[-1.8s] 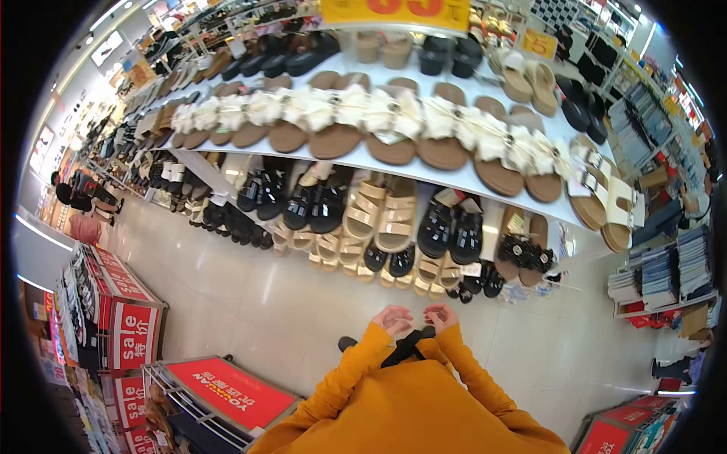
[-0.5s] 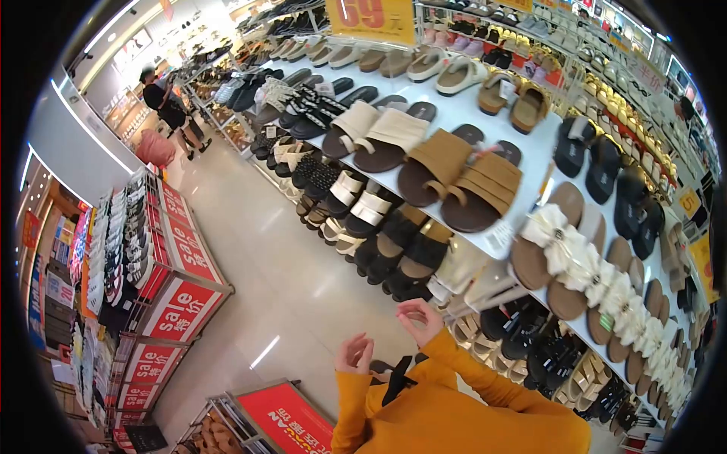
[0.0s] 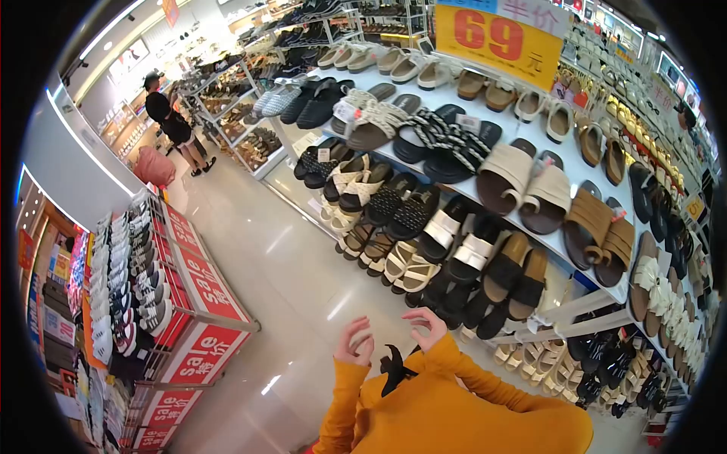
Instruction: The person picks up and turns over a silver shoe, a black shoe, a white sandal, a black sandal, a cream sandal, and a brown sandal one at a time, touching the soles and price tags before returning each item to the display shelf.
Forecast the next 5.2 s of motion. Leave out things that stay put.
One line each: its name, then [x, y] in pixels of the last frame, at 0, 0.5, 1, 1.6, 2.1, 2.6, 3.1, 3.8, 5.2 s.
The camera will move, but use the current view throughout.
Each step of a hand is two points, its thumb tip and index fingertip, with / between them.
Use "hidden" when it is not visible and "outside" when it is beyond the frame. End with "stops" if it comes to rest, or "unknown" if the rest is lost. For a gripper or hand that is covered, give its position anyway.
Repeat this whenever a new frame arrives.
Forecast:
silver woven shoe: [268, 99] [268, 99] [268, 99] [268, 99] [268, 92] [238, 137] [231, 141] [230, 150] [240, 148]
left hand: [372, 338]/[365, 321] [300, 256]/[296, 244] [278, 183]/[276, 183] [259, 110]/[252, 93] [262, 106]/[260, 89] [223, 165]/[218, 141] [203, 160]/[217, 140] [220, 139]/[224, 131] [227, 133]/[244, 134]
right hand: [413, 330]/[406, 316] [335, 245]/[333, 239] [294, 184]/[299, 183] [252, 152]/[257, 145] [244, 154]/[248, 148] [246, 120]/[252, 127] [245, 125]/[252, 124] [238, 148]/[246, 151] [234, 159]/[242, 162]

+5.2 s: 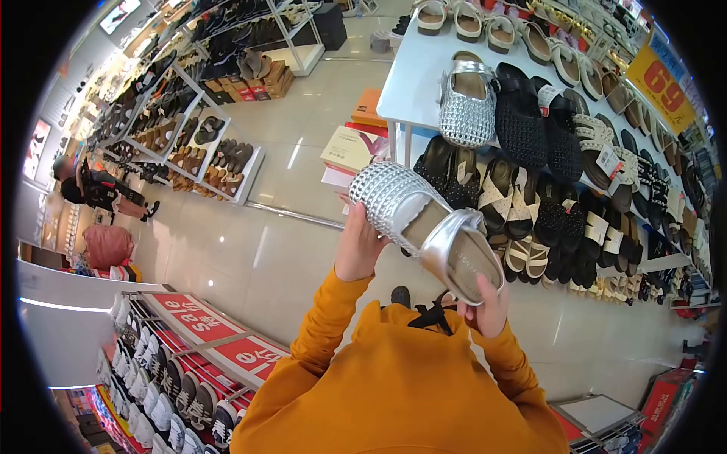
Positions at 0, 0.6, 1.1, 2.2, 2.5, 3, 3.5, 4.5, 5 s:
silver woven shoe: [425, 228] [426, 236] [430, 238] [515, 202] [469, 137] [470, 101] stops
silver woven shoe with price tag: [467, 101] [467, 101] [467, 101] [452, 94] [363, 119] [379, 157] [474, 234] [549, 315] [557, 320]
left hand: [351, 200]/[372, 184] [379, 208]/[379, 163] [373, 198]/[390, 185] [461, 138]/[439, 99] [378, 175]/[342, 141] [381, 246]/[340, 193] [433, 300]/[412, 197] [529, 327]/[514, 296] [533, 362]/[534, 393]
right hand: [483, 275]/[468, 264] [477, 283]/[455, 285] [440, 315]/[476, 263] [522, 276]/[498, 267] [483, 180]/[464, 179] [451, 146]/[420, 155] [552, 216]/[527, 196] [585, 317]/[594, 292] [597, 270]/[566, 250]

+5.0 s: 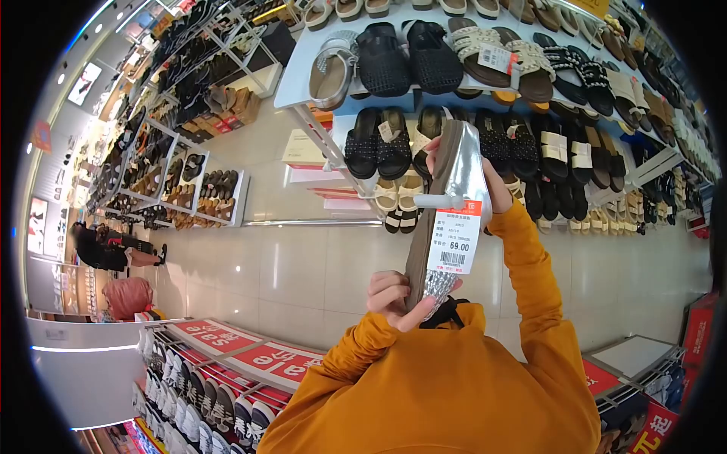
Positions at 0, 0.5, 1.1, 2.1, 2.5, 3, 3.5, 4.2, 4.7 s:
silver woven shoe with price tag: [450, 218] [331, 191] [271, 158] [272, 81] [281, 66] [290, 59] [298, 63] stops
black woven shoe: [383, 60] [383, 60] [383, 60] [383, 60] [383, 60] [383, 60] [394, 74] [425, 77] [446, 119]
left hand: [450, 277]/[435, 304] [288, 207]/[281, 184] [230, 136]/[247, 126] [270, 126]/[257, 98] [282, 109]/[272, 84] [318, 101]/[303, 77] [318, 97]/[302, 77] [340, 89]/[319, 77] [387, 127]/[385, 110]
right hand: [473, 149]/[432, 144] [385, 166]/[399, 144] [322, 158]/[330, 162] [282, 109]/[276, 116] [306, 125]/[295, 139] [390, 81]/[373, 107] [397, 104]/[407, 98] [456, 107]/[451, 95] [505, 86]/[496, 75]

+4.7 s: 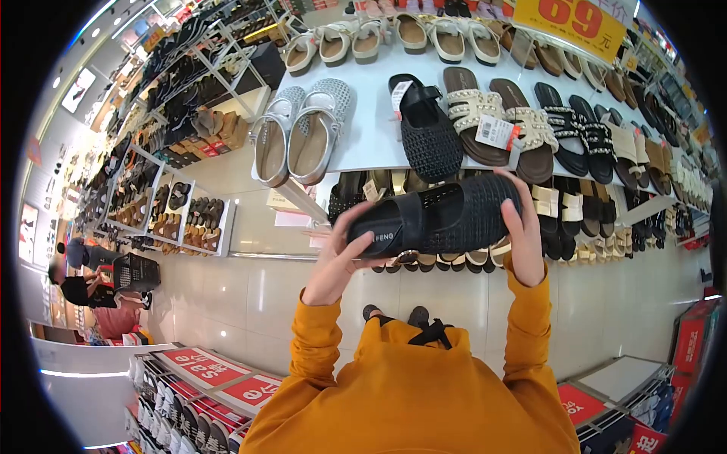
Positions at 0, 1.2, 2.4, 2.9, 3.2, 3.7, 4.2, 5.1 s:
black woven shoe: [434, 219] [439, 242] [454, 260] [472, 257] [465, 248] [444, 261] [445, 252] [491, 239]
black woven shoe with price tag: [426, 128] [426, 128] [426, 128] [426, 128] [426, 128] [426, 128] [426, 128] [399, 174]
left hand: [369, 235]/[368, 205] [400, 290]/[420, 298] [429, 296]/[429, 269] [450, 320]/[425, 263] [442, 306]/[416, 254] [397, 280]/[445, 301] [400, 271]/[450, 290] [385, 232]/[395, 225]
right hand: [504, 197]/[496, 175] [465, 207]/[459, 157] [516, 206]/[490, 188] [524, 239]/[446, 213] [512, 226]/[452, 208] [490, 221]/[459, 210] [473, 265]/[458, 241] [484, 304]/[469, 263]

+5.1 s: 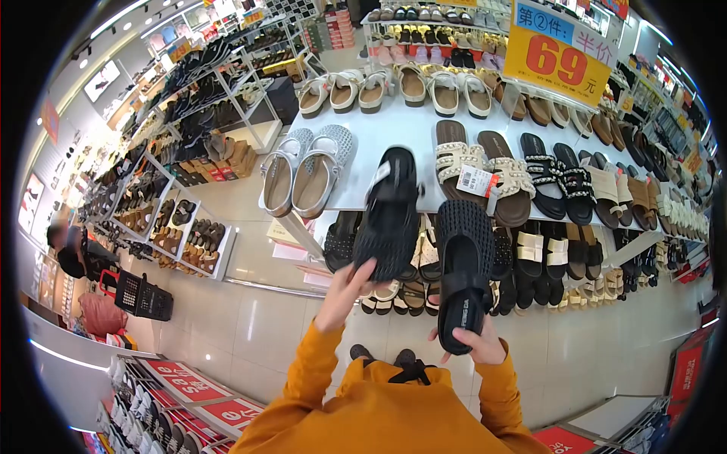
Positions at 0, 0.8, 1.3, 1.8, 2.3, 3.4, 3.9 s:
black woven shoe: [463, 275] [414, 177] stops
black woven shoe with price tag: [387, 216] [332, 255] [407, 306] [380, 310] [363, 308] [371, 318] [374, 292]
left hand: [370, 264]/[380, 260] [337, 335]/[342, 319] [333, 329]/[340, 309] [302, 285]/[312, 265] [299, 281]/[304, 266] [316, 263]/[331, 253] [326, 242]/[346, 226]
right hand: [453, 330]/[442, 295] [407, 233]/[369, 254] [456, 271]/[442, 256] [418, 343]/[422, 307] [440, 328]/[435, 312] [435, 344]/[430, 332] [444, 324]/[429, 315]

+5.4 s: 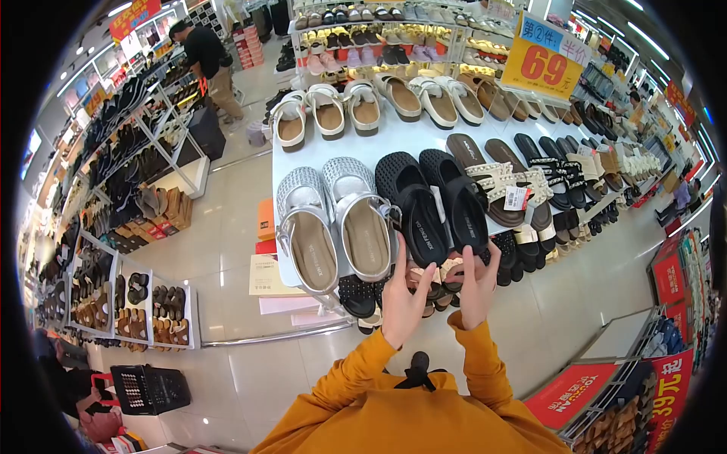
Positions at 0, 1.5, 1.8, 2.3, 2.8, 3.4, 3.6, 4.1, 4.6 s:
black woven shoe with price tag: [412, 209] [465, 203] stops
cream studded sandal with brown sole: [487, 179] [491, 170] [489, 174] [556, 277] [533, 270] [542, 272] [539, 270] [552, 260] [562, 246]
left hand: [433, 272]/[395, 236] [540, 191]/[522, 184] [533, 190]/[522, 177] [580, 294]/[585, 277] [555, 255]/[552, 217] [551, 249]/[564, 222] [558, 249]/[561, 222] [571, 228]/[574, 208] [554, 207]/[544, 196]
right hand: [469, 250]/[482, 236] [556, 296]/[547, 290] [562, 290]/[551, 284] [602, 238]/[584, 246] [575, 293]/[560, 287] [578, 300]/[572, 284] [574, 294]/[562, 284] [580, 291]/[564, 284] [590, 281]/[577, 275]

